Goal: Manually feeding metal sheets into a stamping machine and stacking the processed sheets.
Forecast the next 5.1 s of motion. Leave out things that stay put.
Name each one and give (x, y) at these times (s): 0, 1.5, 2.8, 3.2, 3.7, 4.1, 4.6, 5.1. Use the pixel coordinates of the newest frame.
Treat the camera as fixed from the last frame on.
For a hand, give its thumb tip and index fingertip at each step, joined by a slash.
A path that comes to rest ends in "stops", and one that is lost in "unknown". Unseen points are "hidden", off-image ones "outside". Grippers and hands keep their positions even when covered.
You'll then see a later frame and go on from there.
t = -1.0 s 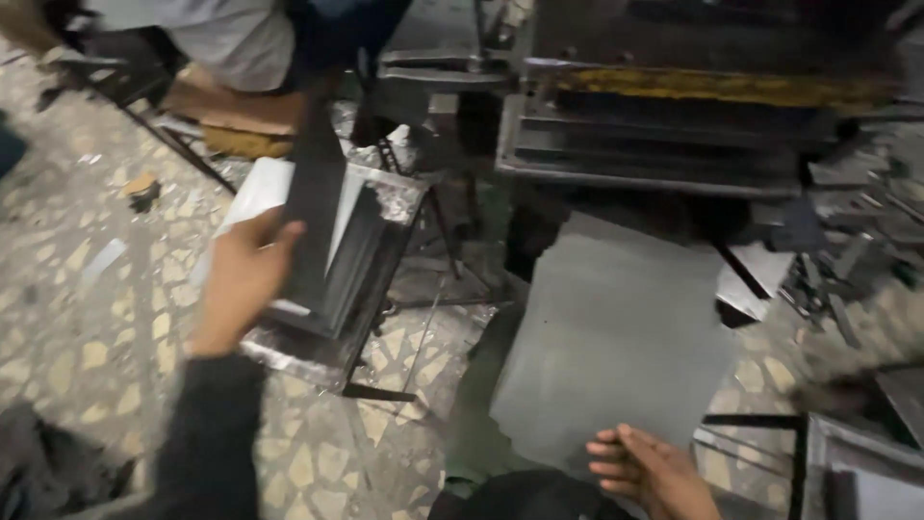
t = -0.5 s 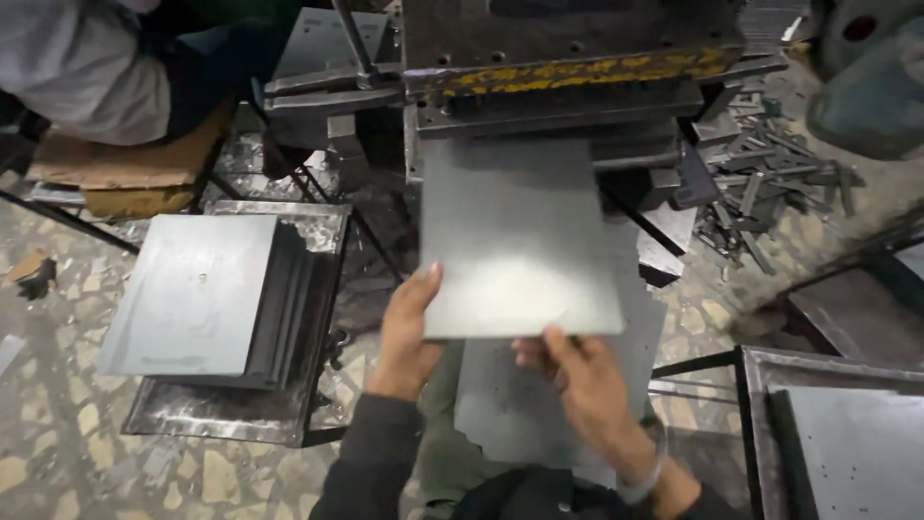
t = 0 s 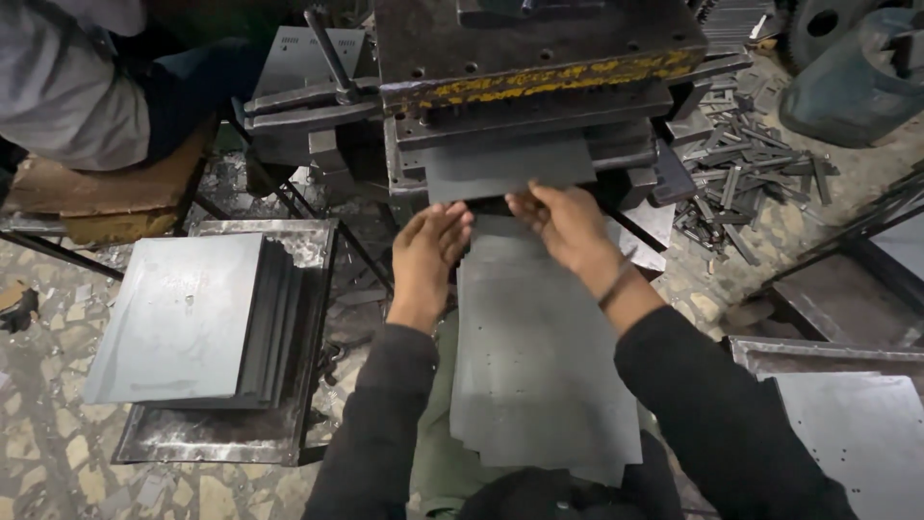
square grey metal sheet: (508, 162) (528, 156) (535, 337) stops
square grey metal sheet: (182, 315) (182, 315) (182, 315) (170, 328) (168, 336) (179, 329) stops
left hand: (435, 208)/(443, 207) (449, 179)/(462, 184) (263, 368)/(211, 350) (149, 364)/(144, 348) (271, 331)/(205, 334) (299, 354)/(254, 335) (295, 360)/(276, 345) (294, 361)/(273, 340)
right hand: (529, 180)/(528, 191) (549, 156)/(551, 163) (599, 397)/(582, 410) (590, 389)/(574, 404) stops

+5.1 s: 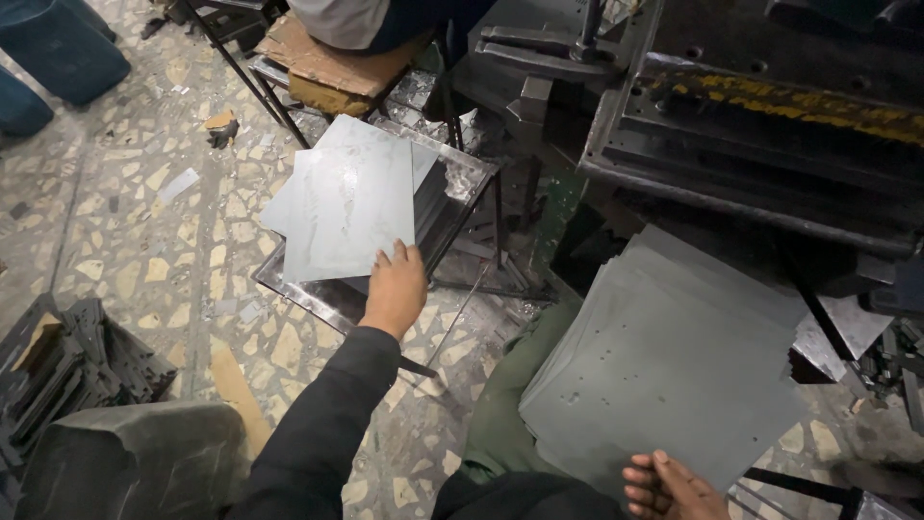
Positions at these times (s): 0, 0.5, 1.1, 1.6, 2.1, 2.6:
square grey metal sheet: (351, 201) (337, 202) (348, 228) (532, 237) (676, 256) (737, 193)
left hand: (412, 279)/(406, 252) (391, 263)/(382, 214) (391, 292)/(384, 243) (452, 310)/(451, 264) (573, 301)/(574, 261) (641, 198)/(651, 207)
right hand: (666, 459)/(638, 464) (664, 457)/(640, 462) (654, 466)/(630, 471) (615, 427)/(599, 394) (685, 361)/(670, 353) (747, 226)/(739, 226)

